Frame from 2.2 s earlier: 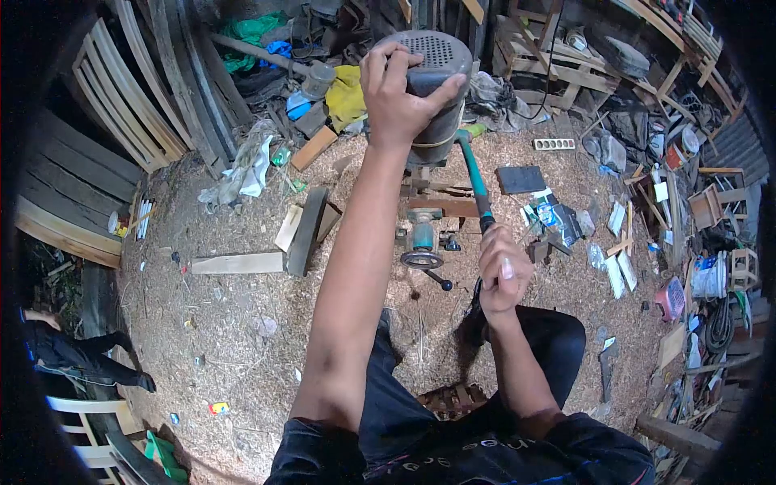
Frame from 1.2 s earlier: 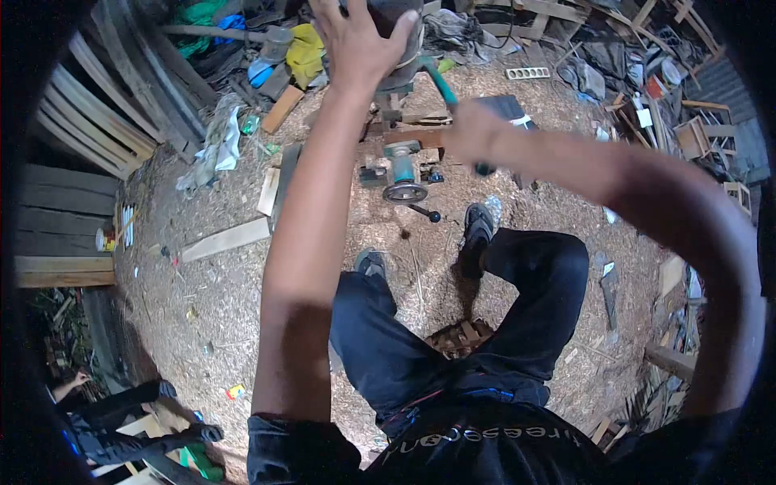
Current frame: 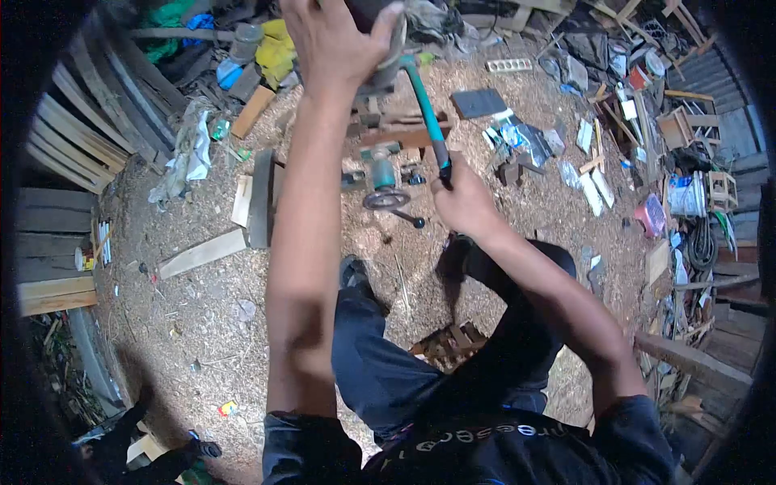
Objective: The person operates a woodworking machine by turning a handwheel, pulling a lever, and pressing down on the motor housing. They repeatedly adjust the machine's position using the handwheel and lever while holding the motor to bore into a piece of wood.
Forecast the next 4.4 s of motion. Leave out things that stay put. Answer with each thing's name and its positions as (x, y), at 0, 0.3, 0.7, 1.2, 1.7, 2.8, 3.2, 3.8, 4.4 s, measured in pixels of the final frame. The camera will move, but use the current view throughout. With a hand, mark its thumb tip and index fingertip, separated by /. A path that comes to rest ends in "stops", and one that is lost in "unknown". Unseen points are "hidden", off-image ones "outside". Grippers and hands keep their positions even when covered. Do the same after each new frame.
teal feed lever with black grip: (430, 121) outside outside outside outside stops
grey motor head with vented top: (373, 30) outside outside outside outside outside outside outside outside
black crank handle with ball knob: (411, 219) (411, 219) (411, 219) (411, 219) (411, 219) (389, 218) (388, 220) (379, 220) (379, 225)
left hand: (390, 8)/outside outside outside outside (356, 161)/(344, 155) (366, 195)/(370, 192) (355, 201)/(362, 191) (328, 246)/(344, 219) outside
right hand: (435, 172)/(447, 148) outside outside outside (419, 130)/(424, 137) (380, 229)/(395, 227) (380, 228)/(393, 225) (372, 229)/(384, 229) outside

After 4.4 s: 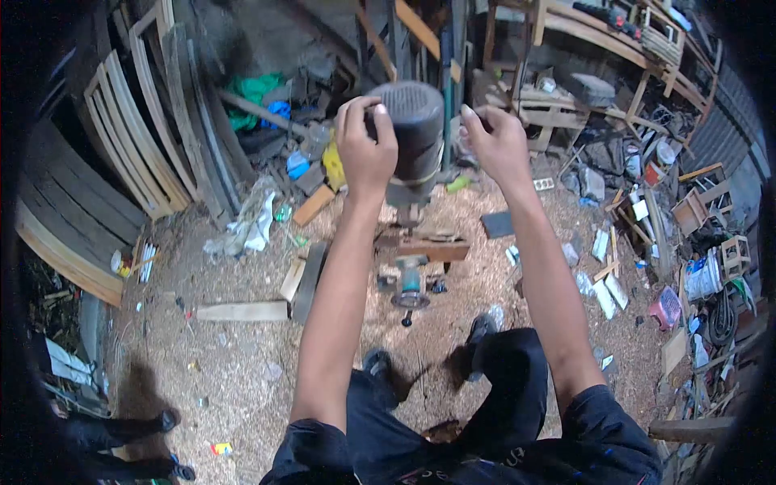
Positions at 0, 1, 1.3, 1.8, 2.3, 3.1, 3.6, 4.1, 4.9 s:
teal feed lever with black grip: (446, 85) (464, 160) (459, 232) (457, 232) (451, 257) (448, 258) (447, 253) (448, 253) (448, 103)
grey motor head with vented top: (409, 131) (415, 145) (414, 152) (418, 153) (425, 166) (422, 169) (421, 166) (416, 157) (412, 133)
left hand: (380, 114)/(378, 108) (401, 109)/(399, 108) (403, 124)/(401, 126) (408, 127)/(402, 125) (414, 143)/(406, 142) (408, 139)/(402, 146) (406, 143)/(405, 144) (403, 137)/(405, 139) (400, 99)/(399, 102)
right hand: (464, 114)/(466, 126) (490, 120)/(466, 146) (462, 265)/(453, 274) (452, 271)/(468, 243) (451, 309)/(464, 276) (446, 307)/(457, 283) (442, 304)/(452, 284) (444, 307)/(457, 282) (448, 73)/(449, 67)

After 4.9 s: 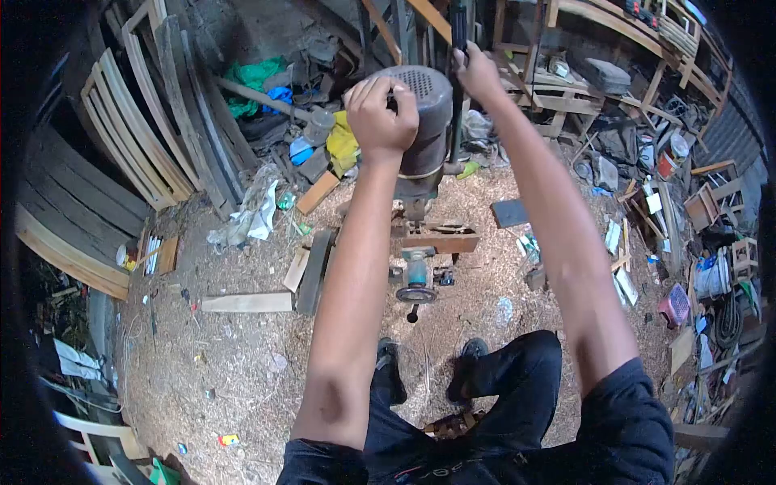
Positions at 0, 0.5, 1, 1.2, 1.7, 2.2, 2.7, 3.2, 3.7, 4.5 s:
teal feed lever with black grip: (458, 87) (455, 117) (455, 117) (455, 117) (455, 117) (455, 117) (455, 117) (455, 117) (455, 89) (478, 163)
left hand: (401, 83)/(401, 87) (386, 137)/(373, 117) (417, 319)/(401, 285) (417, 319)/(402, 290) (411, 318)/(401, 284) (403, 314)/(401, 284) (401, 310)/(397, 287) (400, 83)/(390, 72) (407, 82)/(406, 83) (408, 100)/(409, 101)
right hand: (457, 53)/(459, 47) (454, 210)/(458, 206) (431, 302)/(429, 288) (430, 299)/(429, 288) (432, 298)/(428, 291) (428, 297)/(426, 291) (432, 297)/(431, 290) (477, 64)/(486, 60) (432, 8)/(458, 15) (509, 131)/(478, 155)

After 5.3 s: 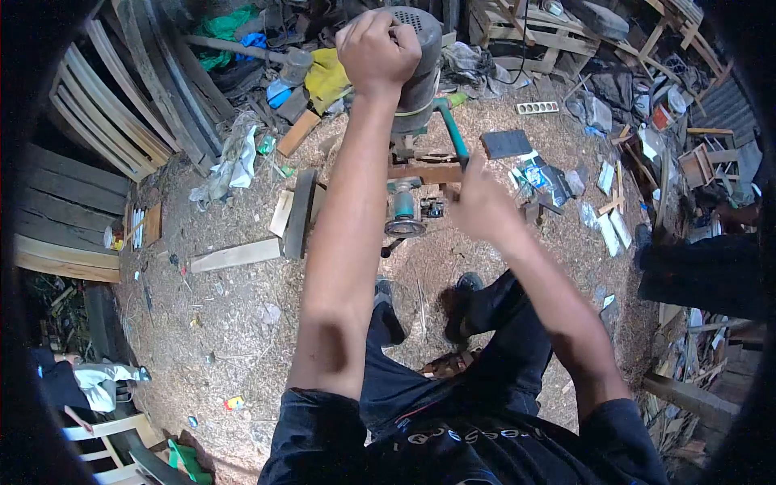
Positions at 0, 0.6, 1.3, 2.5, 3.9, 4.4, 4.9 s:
teal feed lever with black grip: (460, 145) (448, 178) (484, 80) (441, 21) (447, 60) stops
grey motor head with vented top: (410, 65) (414, 78) (406, 57) (406, 43) (395, 47) stops
left hand: (396, 25)/(396, 25) (396, 46)/(401, 48) (393, 11)/(392, 14) outside (385, 255)/(384, 217) (377, 252)/(378, 214) (375, 73)/(357, 56)
right hand: (450, 200)/(472, 171) (442, 225)/(449, 230) (499, 74)/(491, 56) outside (417, 234)/(415, 221) (416, 234)/(415, 220) (457, 57)/(462, 50)

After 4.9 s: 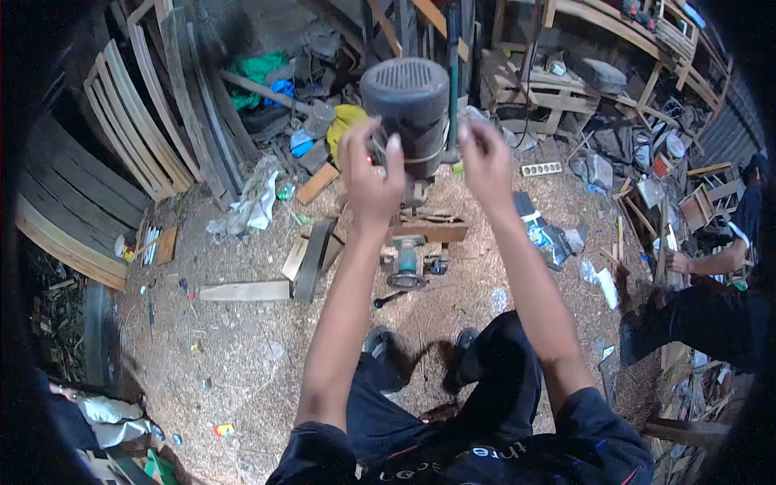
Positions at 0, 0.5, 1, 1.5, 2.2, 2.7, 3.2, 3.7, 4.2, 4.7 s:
teal feed lever with black grip: (453, 75) (454, 85) (477, 160) (458, 229) (449, 230) (453, 233) (483, 114) (454, 86) (454, 75) (450, 101)
grey motor head with vented top: (407, 109) (420, 112) (421, 125) (421, 134) (417, 143) (417, 133) (417, 119) (415, 114) (412, 109) (408, 120)
left hand: (392, 146)/(379, 130) (411, 77)/(415, 74) (413, 96)/(417, 97) (420, 129)/(416, 114) (425, 146)/(418, 130) (423, 138)/(415, 121) (422, 115)/(414, 96) (419, 104)/(412, 86) (420, 101)/(412, 82) (384, 196)/(369, 176)
right hand: (459, 133)/(464, 126) outside/(460, 10) (493, 138)/(471, 159) (451, 277)/(456, 273) (443, 282)/(451, 279) (451, 278)/(465, 266) (475, 97)/(483, 78) (448, 33)/(457, 31) (446, 30)/(458, 27) (456, 193)/(461, 189)

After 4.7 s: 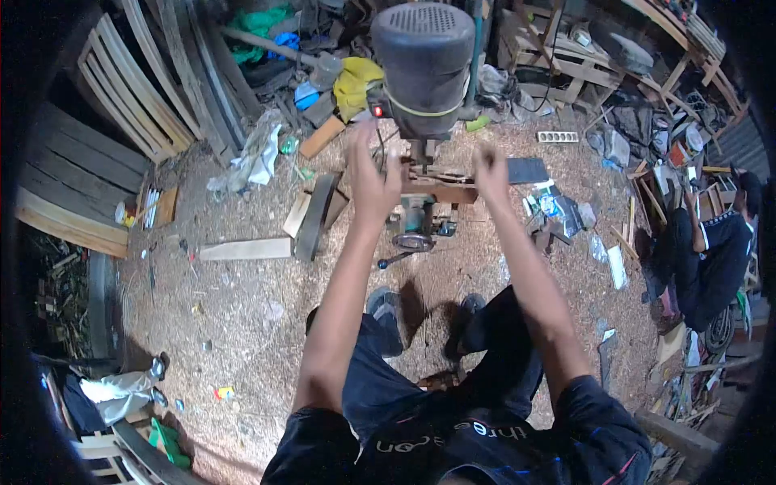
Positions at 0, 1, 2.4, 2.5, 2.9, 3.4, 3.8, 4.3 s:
teal feed lever with black grip: (477, 51) hidden (481, 36) (481, 38) (500, 133) (481, 187) (466, 199) (462, 197)
grey motor head with vented top: (424, 63) (424, 63) (440, 61) (440, 61) (440, 77) (443, 102) (438, 91) (437, 95)
left hand: (395, 151)/(378, 128) (382, 270)/(379, 268) (419, 21)/(428, 13) (420, 22)/(427, 16) (425, 45)/(429, 42) (428, 53)/(427, 52) (423, 68)/(431, 63) (426, 77)/(431, 72)
right hand: (473, 153)/(478, 148) (430, 249)/(432, 245) outside outside (525, 133)/(501, 139) (469, 199)/(469, 206) (457, 248)/(465, 240) (451, 245)/(462, 233)

